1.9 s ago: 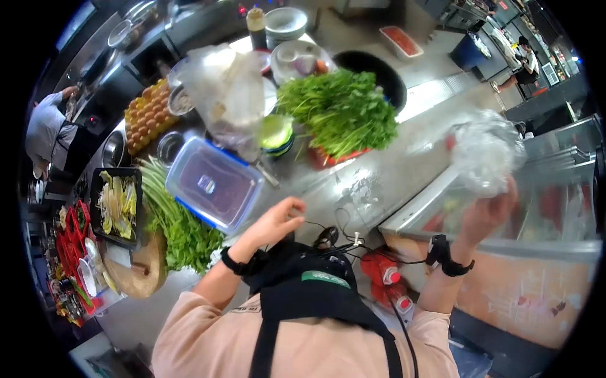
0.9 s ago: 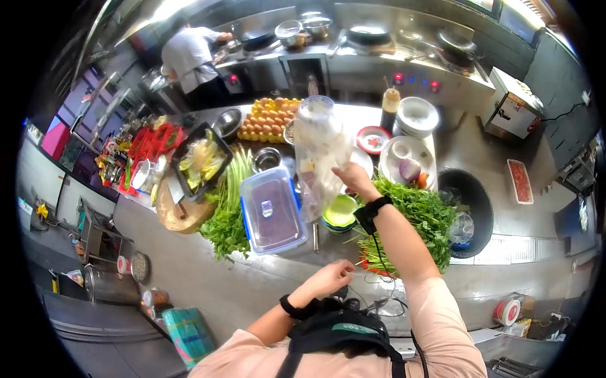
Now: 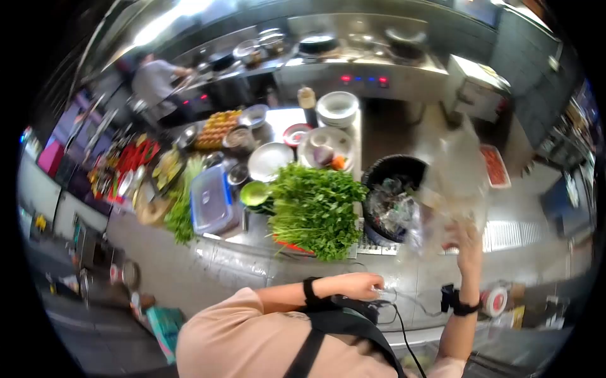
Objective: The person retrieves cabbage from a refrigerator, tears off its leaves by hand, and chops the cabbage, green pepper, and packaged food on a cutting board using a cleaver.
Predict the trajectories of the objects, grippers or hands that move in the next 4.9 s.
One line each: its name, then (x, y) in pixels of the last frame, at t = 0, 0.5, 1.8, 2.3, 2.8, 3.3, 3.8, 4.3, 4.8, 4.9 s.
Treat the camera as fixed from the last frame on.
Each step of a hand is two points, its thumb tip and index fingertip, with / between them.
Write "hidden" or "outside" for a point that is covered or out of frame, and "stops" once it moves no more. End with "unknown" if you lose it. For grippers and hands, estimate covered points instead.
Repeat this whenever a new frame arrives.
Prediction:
large translucent plastic bag: (454, 187) (452, 192) (212, 177) (209, 174) stops
left hand: (377, 297)/(380, 288) (443, 260)/(445, 226) (233, 191)/(232, 193) (446, 197)/(443, 196) (467, 153)/(465, 153) (451, 124)/(449, 125) (412, 100)/(411, 101) (372, 68)/(371, 69) (358, 72)/(357, 75) (361, 75)/(360, 78)
right hand: (460, 224)/(452, 221) (459, 239)/(458, 222) (516, 221)/(514, 215) (507, 145)/(502, 139) (513, 129)/(510, 128) (462, 69)/(458, 69) (396, 41)/(393, 43) (370, 35)/(368, 37) (343, 42)/(342, 45) (344, 50)/(343, 53)

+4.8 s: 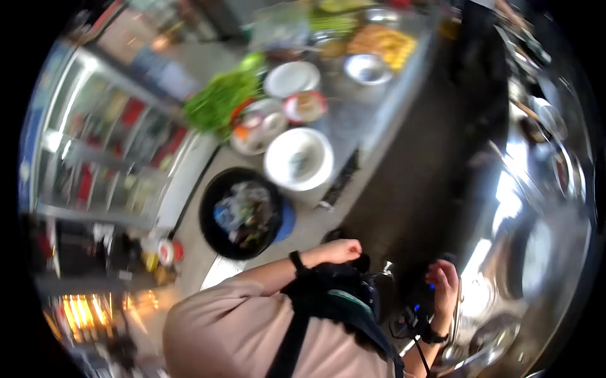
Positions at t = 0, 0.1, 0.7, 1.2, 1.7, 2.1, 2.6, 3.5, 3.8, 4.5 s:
left hand: (359, 256)/(359, 253) (346, 255)/(346, 252) (221, 311)/(223, 306) (146, 283)/(149, 281) (123, 275)/(126, 278) (134, 203)/(135, 198) (142, 135)/(144, 133) (194, 49)/(196, 48) (212, 27)/(215, 27) outside
right hand: (442, 269)/(440, 262) (417, 256)/(415, 251) (252, 291)/(253, 286) (163, 275)/(165, 273) (135, 230)/(137, 229) (130, 193)/(132, 192) (131, 124)/(132, 123) (195, 29)/(197, 29) (217, 14)/(219, 15) outside

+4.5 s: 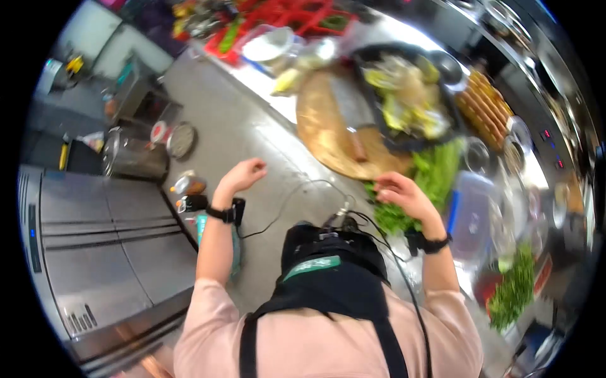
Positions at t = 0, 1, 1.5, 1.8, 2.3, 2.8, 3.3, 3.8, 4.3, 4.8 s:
steel cleaver with wooden handle: (348, 109) (343, 99) (347, 125) (360, 120) (343, 119) (348, 108) (342, 109) (337, 109) (336, 110) (332, 106)
long green pepper: (229, 35) (221, 24) (290, 102) (316, 107) (321, 109) (318, 112) (314, 109) (304, 112) (315, 106) (313, 104)
left hand: (264, 173)/(263, 166) (225, 33)/(220, 31) (279, 95)/(294, 89) (314, 105)/(325, 95) (325, 122)/(335, 117) (326, 122)/(336, 113) (323, 121)/(328, 119) (314, 131)/(320, 125) (316, 117)/(328, 110) (314, 121)/(323, 114)
right hand: (382, 193)/(376, 182) (331, 132)/(339, 126) (330, 157)/(341, 153) (343, 153)/(354, 149) (338, 160)/(346, 150) (340, 144)/(348, 135) (340, 145)/(346, 135) (333, 143)/(341, 135) (332, 145)/(339, 137) (327, 140)/(331, 136)

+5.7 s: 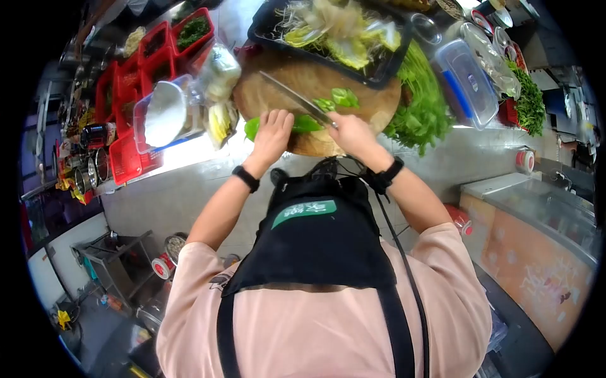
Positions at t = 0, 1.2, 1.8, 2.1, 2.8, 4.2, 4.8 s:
steel cleaver with wooden handle: (295, 97) (285, 112) (293, 93) (292, 91) (277, 110) (278, 96) (274, 99)
long green pepper: (280, 126) (278, 131) (279, 113) (277, 115) (272, 127) (276, 115) (273, 120)
left hand: (286, 129)/(291, 118) (284, 150)/(290, 140) (278, 117)/(283, 108) (280, 128)/(285, 114) (275, 147)/(281, 133) (283, 133)/(287, 122) (264, 126)/(265, 114)
right hand: (332, 128)/(332, 121) (327, 139)/(324, 127) (333, 132)/(334, 124) (327, 125)/(327, 118) (315, 140)/(316, 132) (312, 128)/(315, 123) (310, 133)/(312, 128)

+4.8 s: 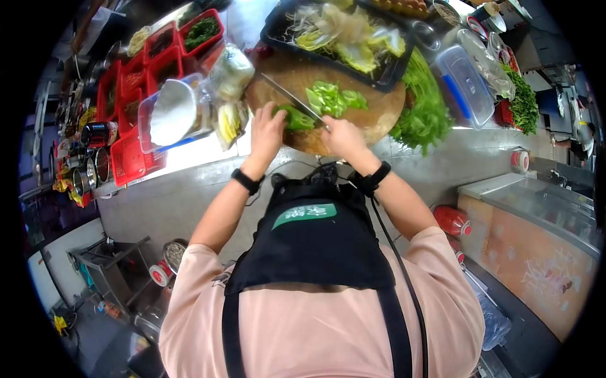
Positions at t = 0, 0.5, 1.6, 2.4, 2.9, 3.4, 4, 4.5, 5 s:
steel cleaver with wooden handle: (292, 98) (294, 83) (279, 100) (283, 99) (284, 102) (284, 97) (285, 93) (279, 106) (284, 101)
long green pepper: (291, 118) (292, 125) (284, 123) (288, 121) (286, 121) (289, 121) (289, 125) (291, 123) (291, 133)
left hand: (281, 124)/(283, 112) (282, 130)/(277, 114) (287, 136)/(287, 132) (284, 126)/(279, 111) (282, 127)/(275, 113) (287, 134)/(280, 123) (285, 139)/(281, 130) (279, 139)/(282, 131) (281, 144)/(285, 133)
right hand: (326, 131)/(328, 127) (327, 114)/(328, 108) (311, 132)/(312, 126) (315, 138)/(317, 130) (314, 137)/(315, 129) (320, 132)/(321, 125) (314, 125)/(316, 118) (320, 137)/(322, 131) (323, 134)/(325, 127)

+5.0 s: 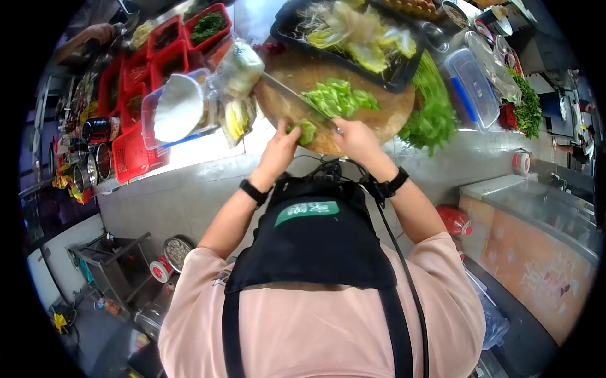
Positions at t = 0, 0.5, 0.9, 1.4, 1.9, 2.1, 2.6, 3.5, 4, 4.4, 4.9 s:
steel cleaver with wooden handle: (297, 99) (291, 101) (302, 105) (308, 99) (303, 108) (301, 115) (297, 107) (313, 115) (389, 143) (379, 143) (368, 130)
long green pepper: (303, 131) (308, 123) (302, 124) (297, 127) (300, 124) (301, 126) (301, 125) (290, 123) (297, 63) (293, 55) (293, 55)
left hand: (293, 142)/(297, 132) (297, 133)/(302, 125) (293, 144)/(300, 135) (289, 142)/(298, 136) (293, 135)/(295, 122) (292, 137)/(296, 129) (290, 135)/(297, 127) (286, 131)/(287, 127) (292, 73)/(293, 66) (329, 79)/(335, 79) (316, 80)/(316, 75)
right hand: (337, 134)/(338, 127) (330, 131)/(332, 125) (342, 138)/(342, 131) (340, 131)/(340, 124) (344, 138)/(342, 131) (346, 141)/(343, 134) (336, 131)/(337, 126) (347, 143)/(346, 138) (387, 179)/(387, 185) (373, 182)/(373, 187) (366, 175)/(367, 181)

